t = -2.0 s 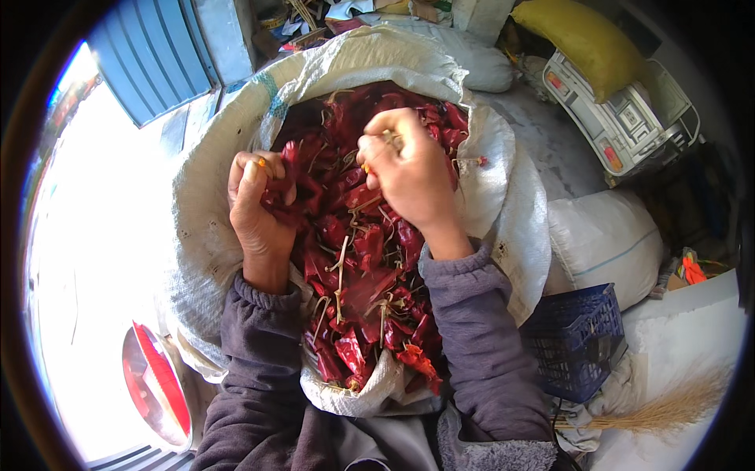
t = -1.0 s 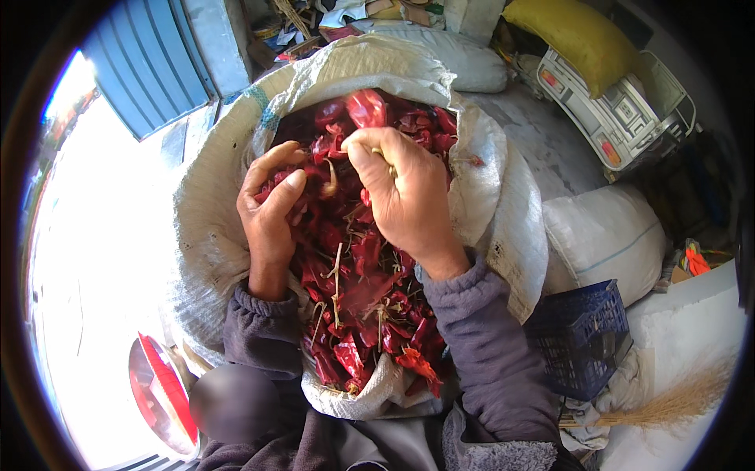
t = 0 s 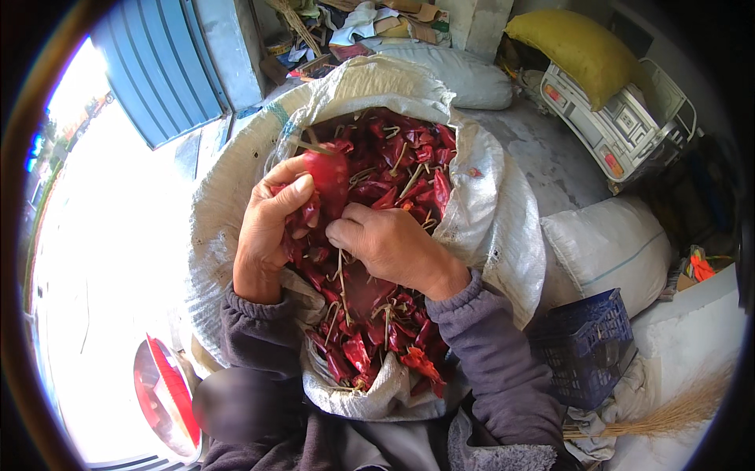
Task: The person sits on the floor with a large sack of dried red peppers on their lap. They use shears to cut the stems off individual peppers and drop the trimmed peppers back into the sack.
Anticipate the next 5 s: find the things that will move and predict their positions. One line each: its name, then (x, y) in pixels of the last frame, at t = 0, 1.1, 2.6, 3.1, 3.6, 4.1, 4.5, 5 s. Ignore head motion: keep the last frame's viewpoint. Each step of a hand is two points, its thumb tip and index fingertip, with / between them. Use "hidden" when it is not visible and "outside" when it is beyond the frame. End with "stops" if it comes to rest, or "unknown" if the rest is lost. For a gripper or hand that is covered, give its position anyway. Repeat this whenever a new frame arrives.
bunch of dried red peppers: (301, 212) (321, 203) (312, 218) (317, 214) (323, 213) (349, 227) (346, 226) (324, 224)
left hand: (307, 180)/(318, 166) (336, 204)/(334, 191) (289, 186)/(306, 192) (329, 186)/(332, 181) (331, 188)/(331, 178) (371, 220)/(370, 193) (364, 223)/(362, 213) (322, 202)/(318, 200)
right hand: (350, 240)/(347, 236) (359, 238)/(341, 230) (382, 132)/(379, 132) (354, 182)/(354, 159) (356, 216)/(366, 216) (368, 201)/(390, 210) (371, 195)/(383, 216) (478, 122)/(486, 117)

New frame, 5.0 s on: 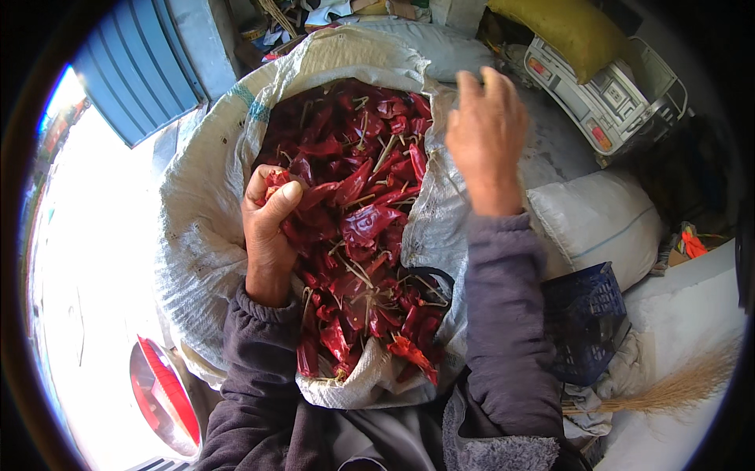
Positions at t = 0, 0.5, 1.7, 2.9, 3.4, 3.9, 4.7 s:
bunch of dried red peppers: (295, 206) (291, 213) (316, 209) (292, 228) (301, 217) (274, 229) (294, 198)
left hand: (291, 184)/(287, 181) (279, 175)/(295, 153) (339, 206)/(336, 193) (281, 199)/(280, 190) (311, 191)/(309, 158) (241, 199)/(245, 201) (302, 187)/(305, 173)
right hand: (456, 90)/(465, 84) (346, 153)/(336, 137) (331, 176)/(348, 197) (365, 175)/(367, 177) (338, 181)/(350, 178) (309, 191)/(333, 168) (328, 197)/(333, 178)

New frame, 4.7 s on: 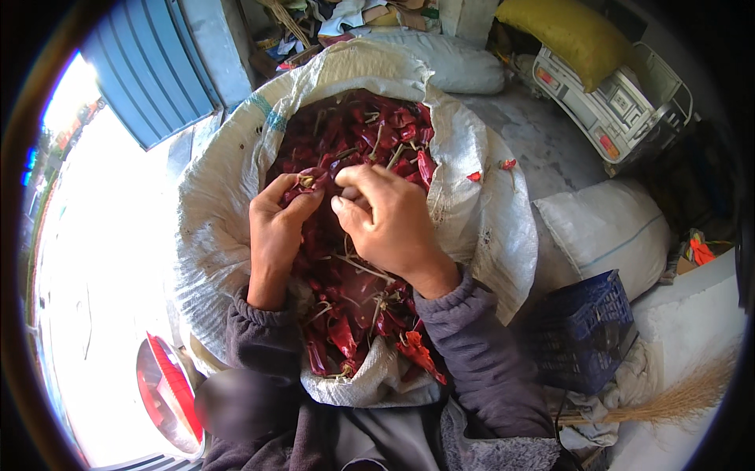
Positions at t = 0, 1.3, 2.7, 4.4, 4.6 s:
bunch of dried red peppers: (307, 200) (305, 223) (260, 232) hidden hidden
left hand: (314, 191)/(317, 177) (291, 200)/(293, 204) (237, 215)/(251, 189) (274, 205)/(268, 194) (274, 206)/(267, 200)
right hand: (338, 199)/(343, 181) (348, 165)/(359, 170) (331, 184)/(337, 179) (330, 227)/(339, 216) (312, 234)/(336, 218)

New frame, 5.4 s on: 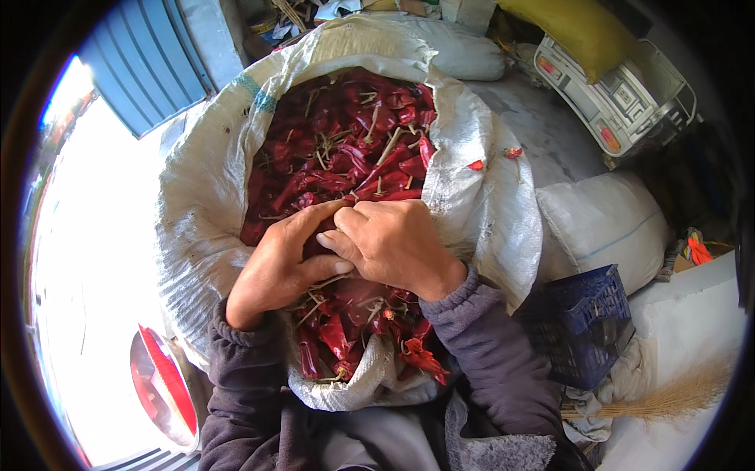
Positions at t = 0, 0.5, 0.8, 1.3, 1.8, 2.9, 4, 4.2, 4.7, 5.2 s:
small bunch of dried red peppers: hidden hidden hidden hidden hidden (314, 217) (264, 197) (256, 202) (278, 185) (318, 202)
left hand: (341, 262)/(345, 205) (349, 253)/(345, 235) (350, 226)/(337, 224) (218, 184)/(220, 179) (254, 198)/(244, 169) (320, 217)/(324, 192) (269, 190)/(267, 164) (261, 194)/(257, 167) (291, 181)/(286, 167) (339, 213)/(341, 189)
right hand: (327, 235)/(354, 230) (332, 231)/(368, 232) (334, 191)/(341, 221) (373, 148)/(350, 183) (345, 175)/(337, 188) (331, 201)/(354, 218) (349, 186)/(356, 173) (328, 178)/(334, 179) (317, 190)/(324, 185) (360, 174)/(375, 188)

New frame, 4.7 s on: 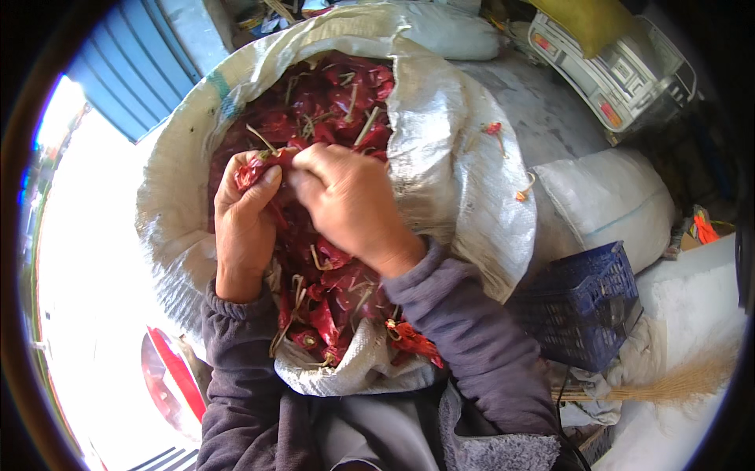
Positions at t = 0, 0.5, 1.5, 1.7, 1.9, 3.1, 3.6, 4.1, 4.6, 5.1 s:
black-handled metal shears: hidden hidden hidden hidden (373, 218) (292, 118) (306, 114) (317, 155) (392, 142) (412, 178)
small bunch of dried red peppers: (256, 177) (293, 189) (279, 152) (261, 148) (238, 138) (246, 57) (267, 39) (252, 62) (279, 113) (302, 127)
left hand: (268, 171)/(262, 158) (317, 198)/(314, 174) (303, 165)/(301, 148) (283, 157)/(280, 136) (258, 139)/(255, 120) (264, 42)/(262, 43) (286, 31)/(279, 31) (266, 51)/(262, 43) (300, 117)/(299, 100) (318, 142)/(320, 114)
right hand: (293, 177)/(300, 172) (328, 156)/(351, 170) (423, 258)/(422, 254) (414, 252)/(416, 248) (408, 182)/(402, 172) (299, 127)/(304, 117) (291, 153)/(297, 116) (309, 193)/(295, 162) (368, 191)/(398, 122) (393, 220)/(425, 169)

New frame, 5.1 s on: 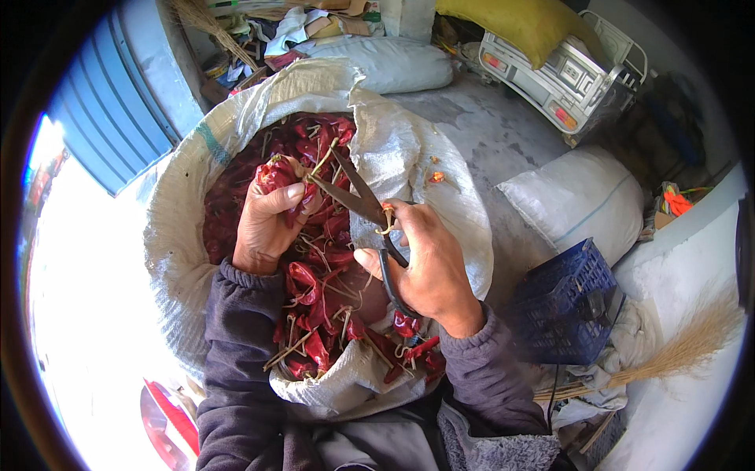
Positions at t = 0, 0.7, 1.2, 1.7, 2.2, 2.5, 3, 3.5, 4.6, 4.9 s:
black-handled metal shears: (377, 215) (423, 217) (422, 230) (414, 217) (373, 178) (392, 175) (431, 167) (391, 183) (393, 224) (398, 232)
small bunch of dried red peppers: (281, 180) (359, 157) (364, 163) (321, 177) (337, 188) (338, 192) (308, 183) hidden hidden hidden
left hand: (296, 193)/(295, 168) (384, 179)/(377, 148) (375, 184)/(372, 142) (314, 147)/(336, 137) (322, 159)/(349, 162) (337, 167)/(363, 172) (294, 149)/(313, 147) (350, 179)/(361, 169) (354, 208)/(361, 200) (358, 211)/(365, 206)
right hand: (365, 253)/(388, 206) (405, 245)/(431, 209) (393, 255)/(416, 230) (396, 232)/(418, 209) (345, 201)/(360, 172) (356, 201)/(365, 168) (373, 196)/(395, 163) (354, 188)/(377, 165) (376, 268)/(404, 214) (381, 259)/(407, 219)

